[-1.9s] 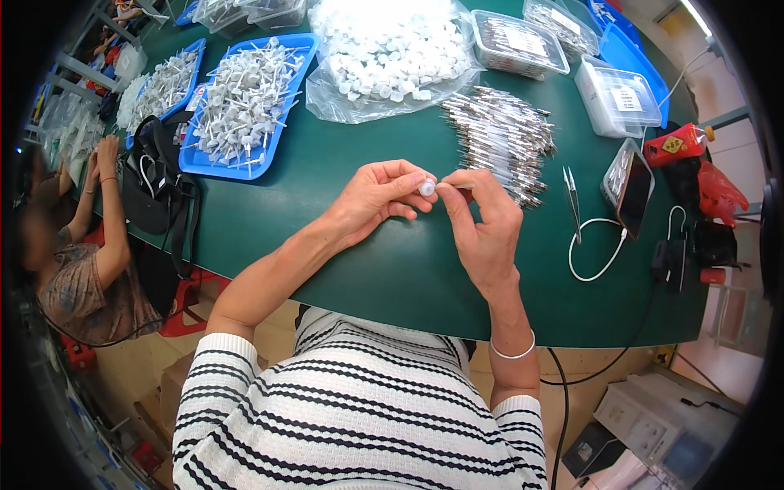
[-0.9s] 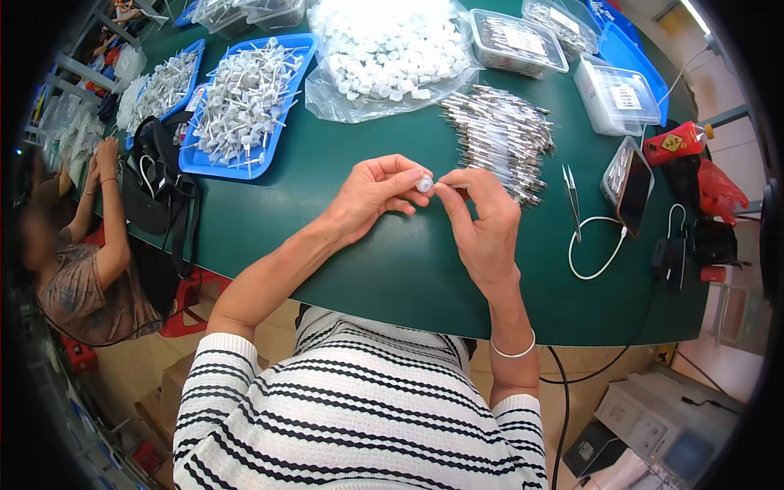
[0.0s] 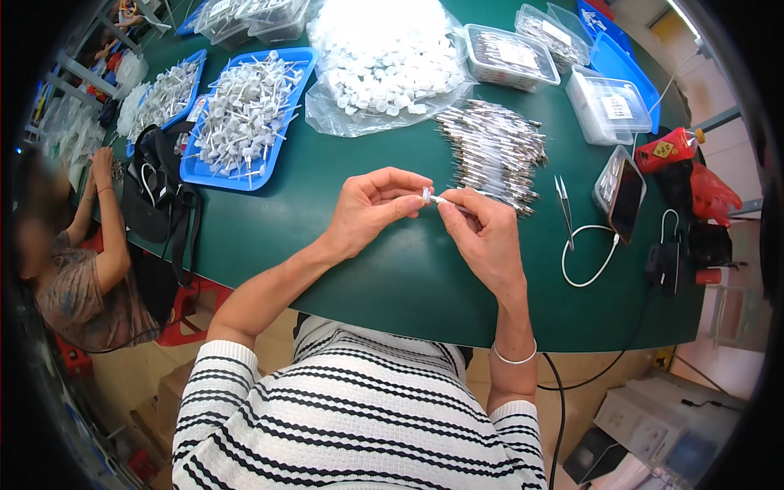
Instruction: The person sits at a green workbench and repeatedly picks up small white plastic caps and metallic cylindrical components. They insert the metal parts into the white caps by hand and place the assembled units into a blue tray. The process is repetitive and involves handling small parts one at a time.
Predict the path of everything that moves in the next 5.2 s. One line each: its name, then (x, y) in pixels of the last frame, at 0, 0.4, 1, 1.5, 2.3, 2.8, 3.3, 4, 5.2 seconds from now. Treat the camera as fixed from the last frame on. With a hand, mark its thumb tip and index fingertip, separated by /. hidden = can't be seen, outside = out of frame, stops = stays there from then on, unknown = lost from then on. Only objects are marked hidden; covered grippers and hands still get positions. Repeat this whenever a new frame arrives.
small white plastic cap: (426, 195) (426, 196) (424, 201) (431, 206) (427, 222) (407, 241) (281, 139) hidden hidden
thin metal-tipped cylindrical component: (451, 205) (449, 204) (435, 204) (442, 208) (411, 205) (400, 224) (267, 128) hidden hidden
thin metal-tipped cylindrical component: hidden hidden hidden hidden hidden hidden hidden (497, 186) (464, 183)
left hand: (417, 201)/(426, 181) (418, 204)/(427, 185) (415, 208)/(422, 192) (422, 215)/(429, 196) (417, 217)/(421, 210) (408, 234)/(404, 236) (275, 129)/(275, 140) (341, 110)/(340, 103) (411, 184)/(423, 177)
right hand: (445, 207)/(445, 204) (446, 206)/(447, 205) (435, 204)/(433, 211) (439, 213)/(431, 212) (442, 220)/(428, 232) (421, 235)/(412, 252) (510, 218)/(511, 212) (495, 195)/(496, 186) (455, 188)/(461, 178)

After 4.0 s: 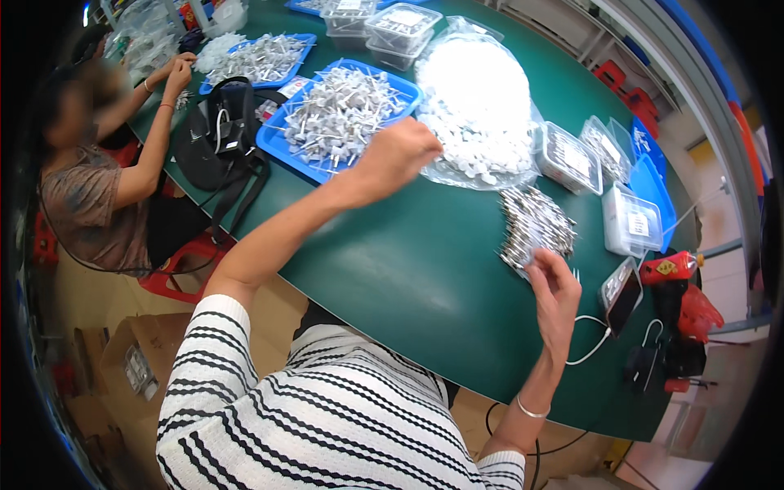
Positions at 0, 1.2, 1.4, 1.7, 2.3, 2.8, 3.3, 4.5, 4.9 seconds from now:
thin metal-tipped cylindrical component: (535, 261) (516, 250) (514, 251) (516, 253) (517, 256) (516, 257) (516, 258) hidden (512, 261)
left hand: (436, 154)/(437, 148) (473, 238)/(480, 235) (473, 238)/(478, 240) (474, 245)/(479, 244) (473, 236)/(483, 241) stops
right hand: (532, 267)/(534, 261) (509, 252)/(514, 246) (506, 252)/(509, 246) (510, 252)/(512, 247) (510, 253)/(513, 252) stops

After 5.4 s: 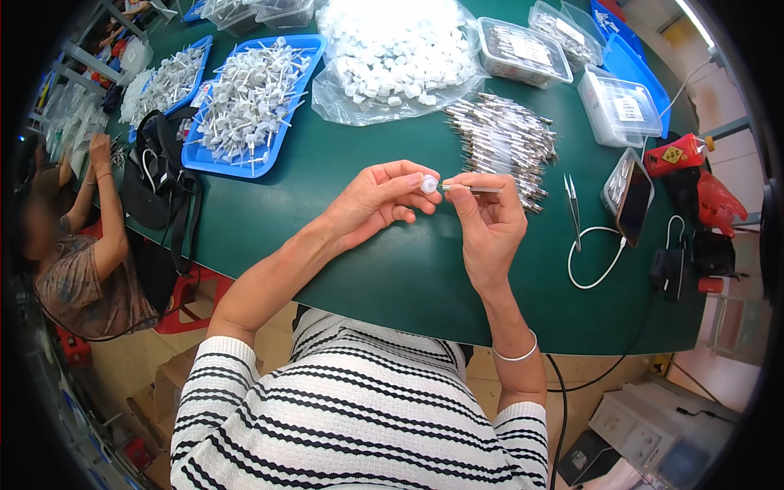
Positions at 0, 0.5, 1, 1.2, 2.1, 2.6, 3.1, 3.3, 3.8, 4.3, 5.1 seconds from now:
left hand: (418, 176)/(433, 178) (424, 181)/(435, 178) (436, 180)/(437, 175) (435, 178)/(436, 175) (417, 166)/(428, 162) (421, 176)/(440, 172) (422, 176)/(439, 173) stops
right hand: (456, 190)/(464, 183) (472, 182)/(476, 176) (469, 184)/(467, 179) (469, 184)/(464, 181) (481, 182)/(478, 179) (465, 186)/(474, 182) unknown

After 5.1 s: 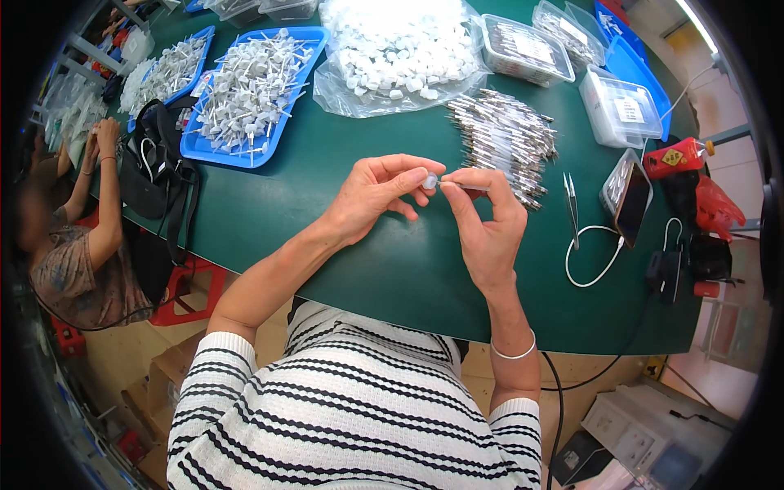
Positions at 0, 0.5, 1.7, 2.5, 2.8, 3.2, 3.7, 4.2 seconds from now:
thin metal-tipped cylindrical component: (467, 187) (467, 184) (464, 184) (449, 190) (447, 194) (444, 193) (451, 195) (462, 191)
left hand: (422, 171)/(438, 172) (421, 172)/(437, 172) (422, 174)/(437, 170) (421, 182)/(430, 165) (421, 187)/(430, 173) (424, 194)/(428, 174) (426, 202)/(433, 188) (432, 203)/(429, 174)
right hand: (450, 187)/(455, 181) (447, 185)/(455, 181) (444, 184)/(453, 183) (442, 192)/(443, 189) (442, 193)/(441, 191) (439, 193)/(441, 188) (443, 196)/(430, 196) (440, 194)/(443, 182)

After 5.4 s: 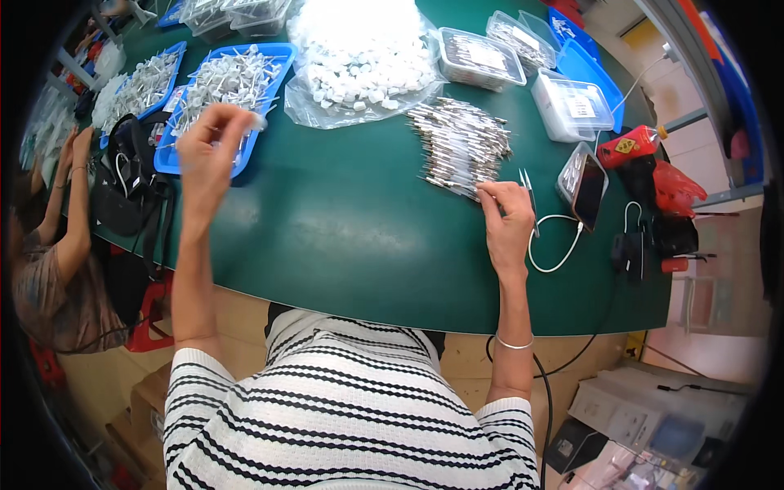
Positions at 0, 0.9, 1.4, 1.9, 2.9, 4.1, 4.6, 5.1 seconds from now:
thin metal-tipped cylindrical component: hidden (450, 169) (427, 175) (436, 174) (453, 173) (446, 178) stops
left hand: (247, 114)/(246, 122) (358, 106)/(358, 100) (400, 174)/(409, 170) (384, 160)/(392, 160) (393, 171)/(407, 162) (396, 175)/(407, 169) unknown
right hand: (484, 193)/(483, 188) (444, 165)/(445, 159) (420, 177)/(414, 162) (430, 177)/(427, 165) (438, 175)/(436, 167) (427, 178)/(429, 173) unknown

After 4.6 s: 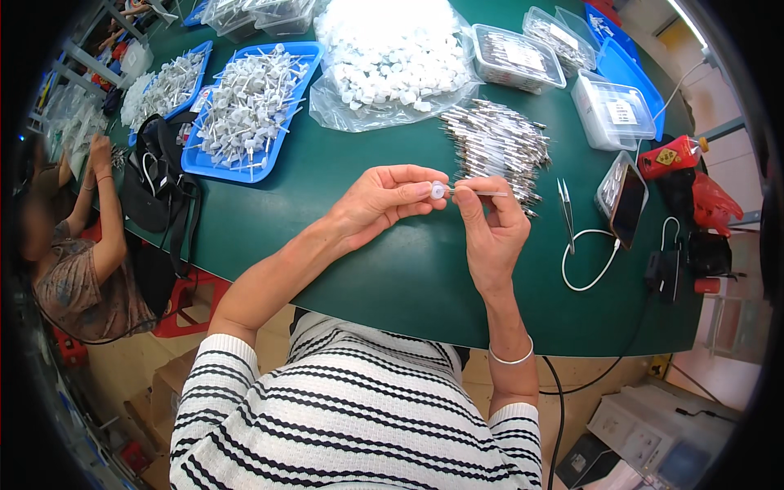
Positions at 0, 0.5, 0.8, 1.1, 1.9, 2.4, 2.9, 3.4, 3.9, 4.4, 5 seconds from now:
thin metal-tipped cylindrical component: (479, 193) (478, 194) (477, 195) (475, 195) (470, 195) (468, 193) (469, 193) (468, 194) (469, 193) (463, 195) (455, 202)

